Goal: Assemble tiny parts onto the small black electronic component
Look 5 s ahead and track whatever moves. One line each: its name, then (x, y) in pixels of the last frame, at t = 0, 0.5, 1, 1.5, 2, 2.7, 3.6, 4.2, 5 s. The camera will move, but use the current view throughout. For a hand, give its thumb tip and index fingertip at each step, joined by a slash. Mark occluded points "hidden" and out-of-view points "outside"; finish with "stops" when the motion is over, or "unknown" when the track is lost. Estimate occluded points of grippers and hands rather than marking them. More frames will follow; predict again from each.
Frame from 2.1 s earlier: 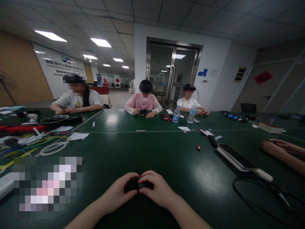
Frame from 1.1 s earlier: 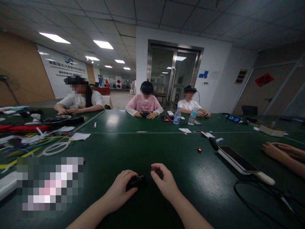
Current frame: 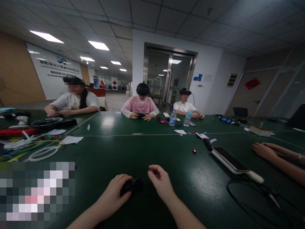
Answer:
tiny dark metallic part: hidden (150, 170) (154, 168) hidden hidden (134, 184) (134, 185) (135, 185) (134, 189)
left hand: (128, 193)/(133, 180) (128, 195)/(134, 180) (128, 194)/(134, 179) (129, 195)/(135, 182) (129, 194)/(134, 180) (130, 193)/(133, 180) (131, 191)/(135, 180) (130, 195)/(134, 180) (130, 199)/(134, 178)
right hand: (149, 173)/(148, 168) (151, 171)/(149, 167) (155, 165)/(152, 166) (136, 190)/(133, 183) (137, 191)/(132, 187) (139, 189)/(134, 183) (139, 189)/(134, 184) (139, 191)/(135, 181) (139, 195)/(136, 179)

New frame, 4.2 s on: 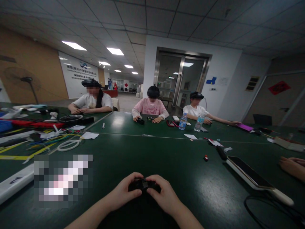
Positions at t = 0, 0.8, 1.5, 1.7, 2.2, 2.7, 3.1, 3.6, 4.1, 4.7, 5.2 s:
right hand: (149, 190)/(145, 180) (148, 195)/(146, 178) (148, 195)/(145, 179) (148, 196)/(146, 178) (147, 195)/(146, 179) (147, 195)/(146, 179) (148, 195)/(145, 179) (147, 194)/(144, 181) (145, 196)/(142, 186) (145, 196)/(142, 187) (149, 190)/(147, 182)

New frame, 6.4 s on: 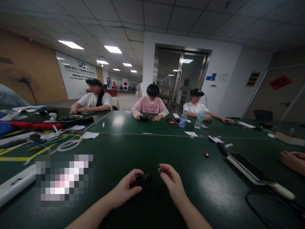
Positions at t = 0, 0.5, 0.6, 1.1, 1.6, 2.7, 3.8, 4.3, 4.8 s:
tiny dark metallic part: (160, 170) (157, 172) (155, 173) (146, 182) stops
left hand: (141, 190)/(144, 175) (141, 190)/(144, 175) (141, 190)/(144, 175) (141, 190)/(145, 176) (141, 190)/(145, 177) (142, 189)/(144, 176) (140, 185)/(145, 183) (140, 185)/(143, 185) (140, 186)/(143, 184)
right hand: (160, 173)/(159, 166) (158, 175)/(156, 168) (156, 177)/(155, 170) (146, 188)/(144, 181) (147, 188)/(145, 181) (151, 188)/(145, 182) (151, 187)/(149, 180) (150, 187)/(148, 184) (151, 188)/(146, 179)

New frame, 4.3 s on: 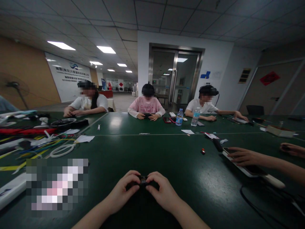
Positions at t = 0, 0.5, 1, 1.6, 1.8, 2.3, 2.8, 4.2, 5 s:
left hand: (138, 186)/(141, 186) (138, 187)/(140, 185) (138, 187)/(143, 182) (138, 186)/(143, 182) (138, 187)/(142, 180) (137, 187)/(144, 182) (138, 187)/(143, 179) (137, 192)/(142, 174) (139, 197)/(143, 181)
right hand: (148, 188)/(145, 185) (148, 189)/(144, 180) (148, 188)/(144, 181) (148, 188)/(144, 179) (148, 189)/(144, 181) (148, 189)/(144, 181) (148, 189)/(143, 180) (145, 193)/(144, 185) (144, 197)/(143, 187)

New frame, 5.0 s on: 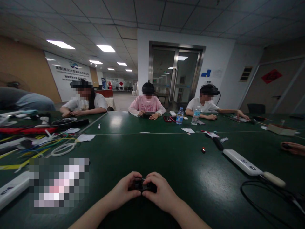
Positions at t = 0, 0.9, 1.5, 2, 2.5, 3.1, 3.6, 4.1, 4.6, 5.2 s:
small black electronic component: (138, 184) (141, 178) (139, 177) (140, 177) (141, 178) stops
tiny dark metallic part: (145, 186) (154, 172) (163, 164) (162, 165) (151, 175) (144, 182) (144, 182) (143, 182) stops
left hand: (140, 195)/(143, 179) (139, 189)/(141, 174) (138, 189)/(140, 173) (138, 188)/(140, 172) (139, 189)/(141, 174) (140, 190)/(142, 176) (139, 187)/(141, 175) stops
right hand: (145, 195)/(143, 186) (154, 176)/(153, 170) (165, 164)/(162, 160) (164, 165)/(162, 160) (151, 177)/(150, 171) (144, 189)/(141, 181) (146, 189)/(141, 177) (147, 187)/(142, 181) (148, 186)/(144, 176) (148, 185)/(145, 180)

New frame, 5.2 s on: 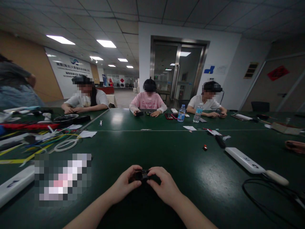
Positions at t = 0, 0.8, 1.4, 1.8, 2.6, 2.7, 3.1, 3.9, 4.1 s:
tiny dark metallic part: (145, 176) (145, 178) (145, 179) (146, 180) (147, 180) (146, 180) (147, 179) (157, 166) (160, 164)
right hand: (149, 181)/(146, 176) (149, 184)/(144, 176) (148, 186)/(144, 177) (147, 187)/(144, 179) (147, 186)/(145, 179) (147, 186)/(145, 179) (147, 184)/(145, 178) (158, 167)/(156, 163) (161, 164)/(159, 161)

